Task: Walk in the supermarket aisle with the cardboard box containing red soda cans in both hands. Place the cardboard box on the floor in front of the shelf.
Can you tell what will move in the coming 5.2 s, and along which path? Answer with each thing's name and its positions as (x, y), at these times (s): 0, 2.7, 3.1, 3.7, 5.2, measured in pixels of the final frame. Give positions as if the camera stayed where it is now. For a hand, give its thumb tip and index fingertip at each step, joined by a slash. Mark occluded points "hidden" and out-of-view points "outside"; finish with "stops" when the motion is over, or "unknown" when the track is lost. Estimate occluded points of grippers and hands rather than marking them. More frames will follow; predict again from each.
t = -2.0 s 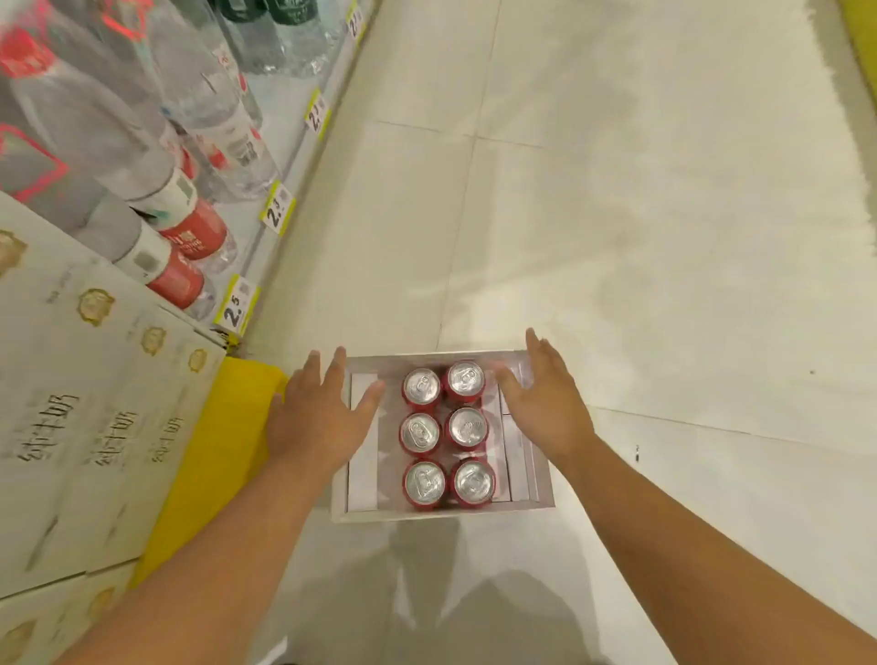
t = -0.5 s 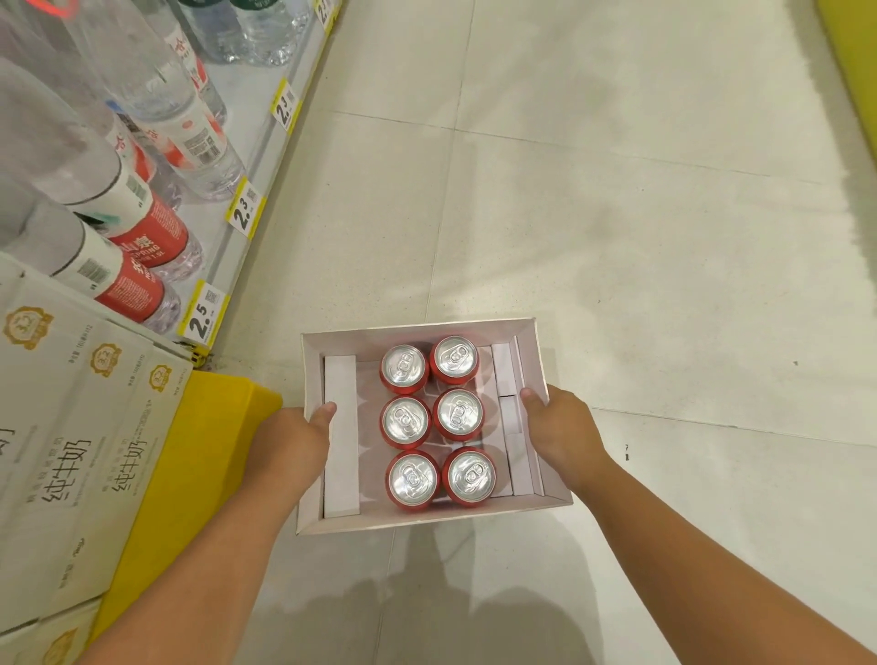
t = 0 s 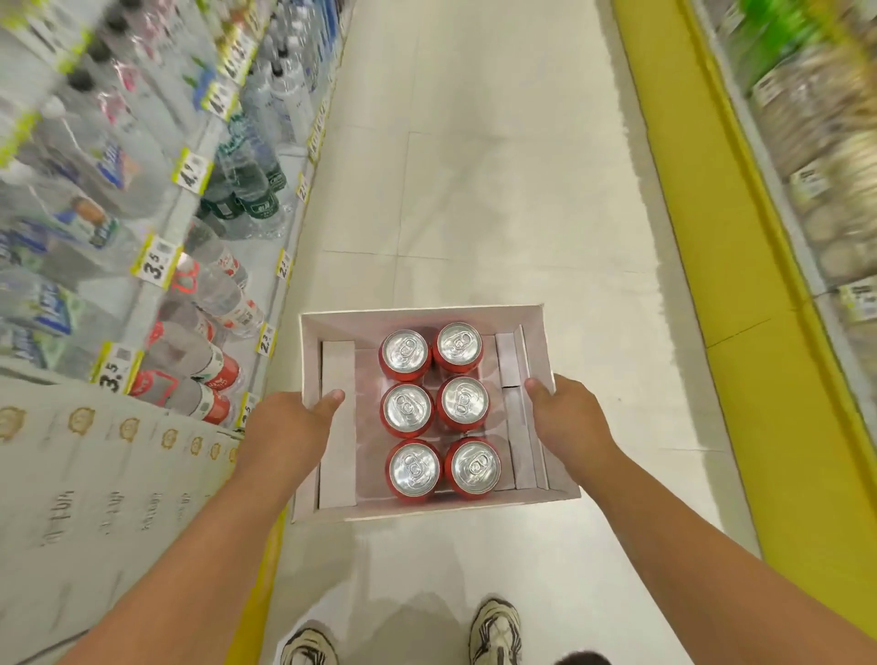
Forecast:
white cardboard box: (432, 411) outside outside outside outside
red soda can: (404, 355) outside outside outside outside
red soda can: (458, 348) outside outside outside outside
red soda can: (407, 410) outside outside outside outside
red soda can: (463, 404) outside outside outside outside
red soda can: (414, 469) outside outside outside outside
red soda can: (474, 468) outside outside outside outside
left hand: (332, 385)/(304, 427) outside outside outside outside
right hand: (535, 375)/(526, 390) outside unknown

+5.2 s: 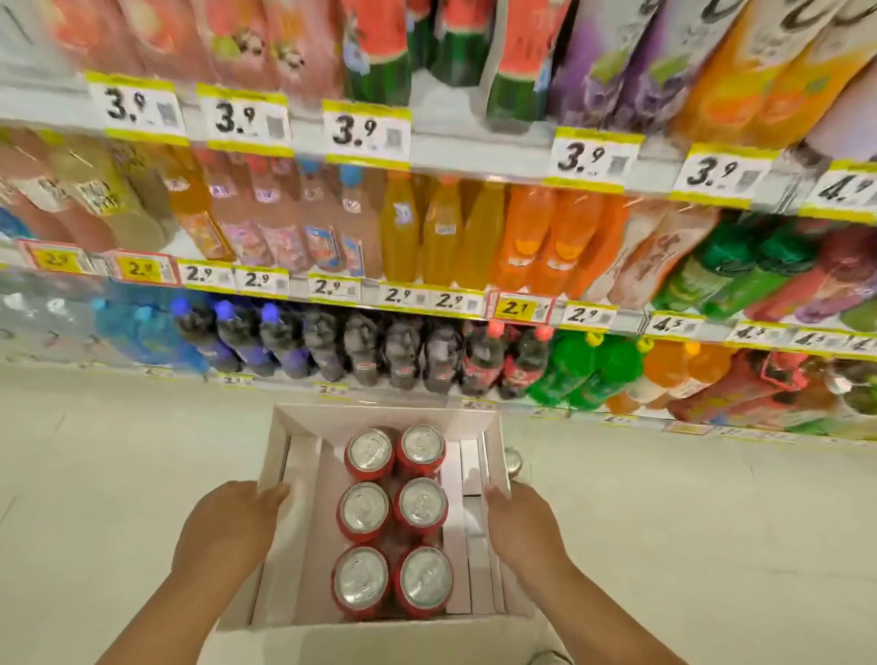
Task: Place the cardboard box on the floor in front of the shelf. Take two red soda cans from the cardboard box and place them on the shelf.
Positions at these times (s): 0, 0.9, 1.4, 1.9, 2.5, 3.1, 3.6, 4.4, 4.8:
white cardboard box: (384, 518) (410, 482) (414, 480) (415, 480) (415, 480) (415, 480) (415, 480) (415, 480) hidden
red soda can: (370, 454) (405, 451) (408, 446) (407, 446) (408, 445) (408, 434) (418, 398) hidden hidden
red soda can: (421, 450) (432, 450) (435, 445) (433, 445) (435, 444) (438, 438) (465, 408) hidden hidden
red soda can: (364, 511) (400, 480) (404, 476) (405, 476) (405, 476) (405, 476) (405, 476) hidden hidden
red soda can: (421, 506) (430, 480) (433, 475) (432, 476) (432, 476) (432, 476) (432, 476) hidden hidden
red soda can: (362, 580) (398, 513) (402, 508) (402, 508) (402, 508) (402, 508) (402, 508) hidden hidden
red soda can: (425, 580) (429, 516) (432, 510) (432, 510) (432, 510) (432, 510) (432, 510) hidden hidden
left hand: (275, 477)/(264, 522) (360, 459)/(350, 481) (366, 457)/(355, 477) (404, 444)/(395, 431) (420, 461)/(407, 435) (424, 446)/(408, 426) (442, 415)/(417, 379) unknown
right hand: (490, 483)/(490, 494) (467, 472)/(474, 476) (471, 464)/(471, 474) (439, 448)/(444, 431) (422, 457)/(437, 437) (421, 444)/(443, 428) (443, 417)/(463, 391) unknown

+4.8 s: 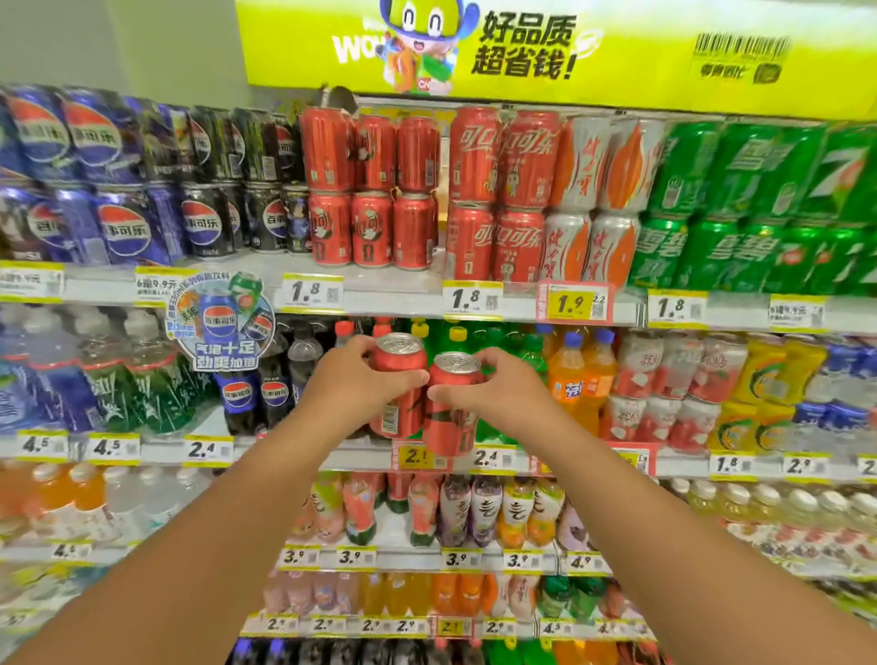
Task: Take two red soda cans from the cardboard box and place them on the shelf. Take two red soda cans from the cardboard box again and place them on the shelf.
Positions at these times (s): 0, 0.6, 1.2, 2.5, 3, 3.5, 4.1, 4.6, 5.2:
red soda can: (397, 387) (355, 228) (336, 158) (384, 140) (383, 144) (379, 142) (363, 149) (363, 149) hidden
red soda can: (452, 403) (415, 242) (383, 156) (412, 166) (410, 167) (408, 163) (408, 152) (408, 152) hidden
left hand: (429, 370)/(394, 348) (387, 200)/(357, 191) (354, 123)/(333, 135) (381, 125)/(370, 102) (375, 128)/(363, 112) (374, 135)/(360, 93) (345, 209)/(340, 195) (333, 277)/(317, 246) (352, 508)/(331, 468)
right hand: (428, 388)/(460, 359) (387, 209)/(435, 200) (349, 121)/(399, 134) (413, 131)/(416, 120) (390, 126)/(445, 106) (387, 134)/(445, 112) (365, 205)/(377, 205) (360, 285)/(383, 250) (393, 505)/(412, 457)

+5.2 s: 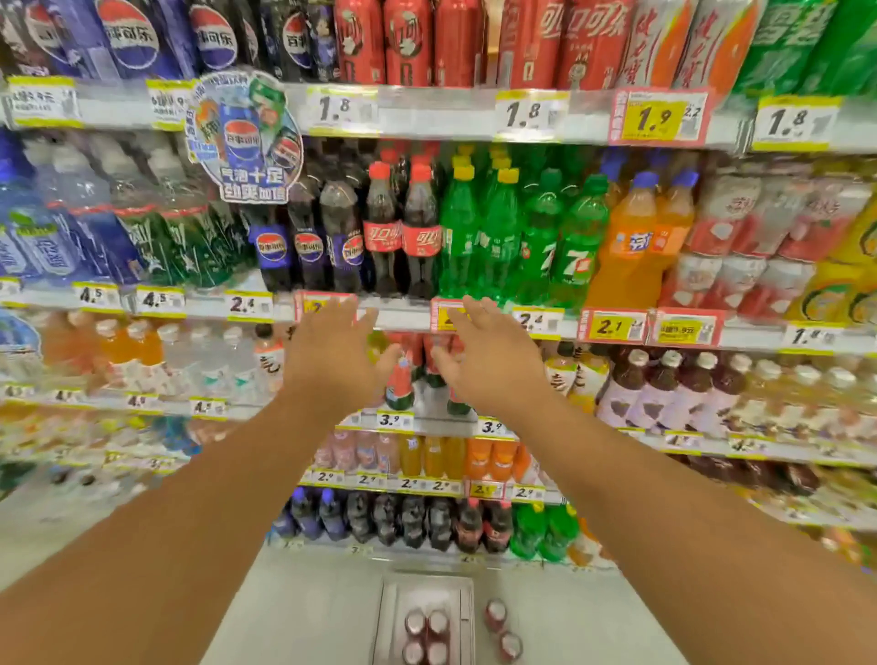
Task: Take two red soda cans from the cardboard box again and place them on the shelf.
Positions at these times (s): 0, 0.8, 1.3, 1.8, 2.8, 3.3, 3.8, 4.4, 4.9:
red soda can: (415, 625) (415, 625) (415, 625) (415, 625) (415, 624) (400, 581) (374, 467) (273, 155) outside
red soda can: (437, 625) (437, 625) (437, 625) (437, 625) (435, 625) (426, 584) (412, 470) (332, 144) outside
left hand: (393, 348)/(370, 314) (398, 539)/(386, 507) (411, 598)/(401, 570) (418, 629)/(410, 600) (423, 638)/(414, 622) (412, 595)/(401, 574) (395, 474)/(369, 449) (303, 108)/(264, 103) outside
right hand: (435, 346)/(454, 305) (414, 541)/(426, 509) (423, 600)/(434, 570) (427, 631)/(437, 600) (428, 638)/(437, 618) (414, 596)/(424, 579) (389, 482)/(415, 448) (279, 101)/(353, 100) outside

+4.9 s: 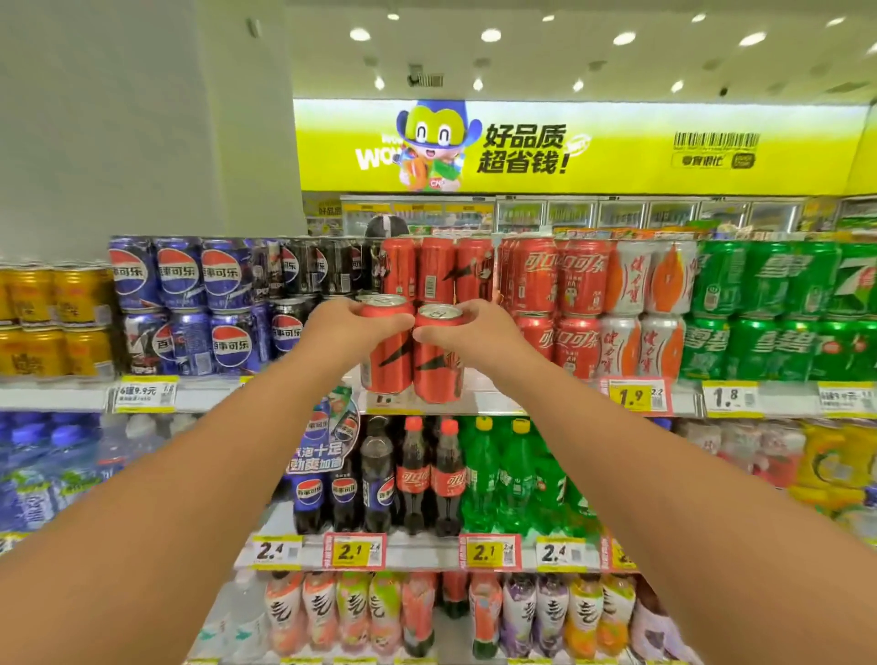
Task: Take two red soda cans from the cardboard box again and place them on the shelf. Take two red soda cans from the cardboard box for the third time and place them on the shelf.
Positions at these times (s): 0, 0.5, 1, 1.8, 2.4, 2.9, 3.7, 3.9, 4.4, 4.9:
red soda can: (386, 344) (393, 321) (391, 340) stops
red soda can: (438, 354) (434, 328) (430, 342) stops
left hand: (415, 313)/(376, 315) (417, 298)/(392, 299) (412, 320)/(392, 324) (406, 360)/(369, 337) (378, 497)/(355, 446) outside/(362, 633) outside outside outside outside
right hand: (414, 322)/(452, 303) (415, 301)/(445, 292) (412, 320)/(429, 318) (456, 363)/(478, 352) (422, 498)/(443, 444) outside/(447, 625) outside outside outside outside

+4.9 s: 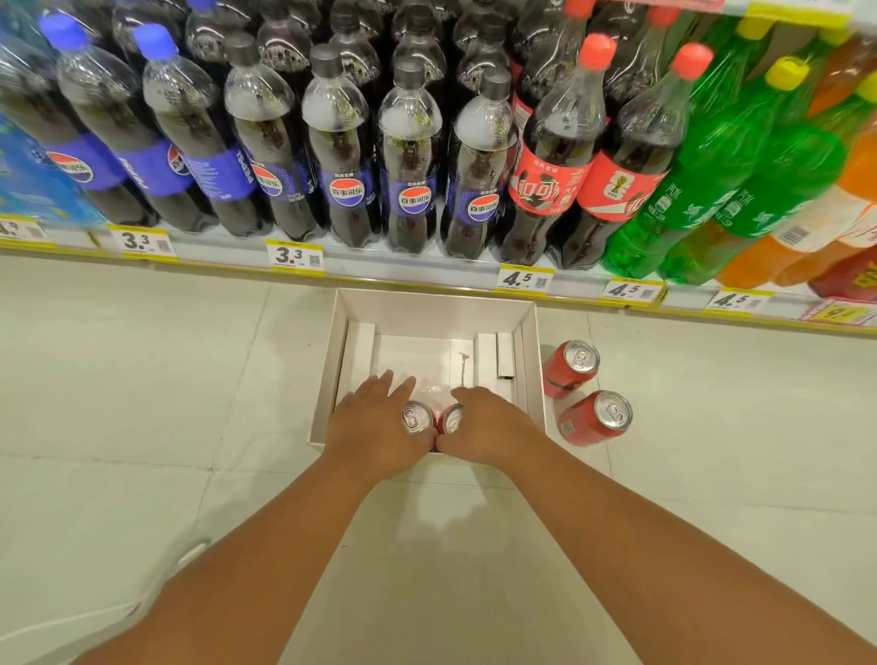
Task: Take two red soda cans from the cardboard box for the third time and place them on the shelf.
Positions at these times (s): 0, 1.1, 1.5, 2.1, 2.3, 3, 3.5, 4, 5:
red soda can: (417, 420) (381, 230) hidden hidden hidden hidden hidden hidden hidden
red soda can: (452, 421) (463, 221) hidden hidden hidden hidden hidden hidden hidden
left hand: (435, 428)/(412, 369) (423, 297)/(388, 247) unknown
right hand: (433, 440)/(454, 391) (431, 288)/(451, 247) unknown

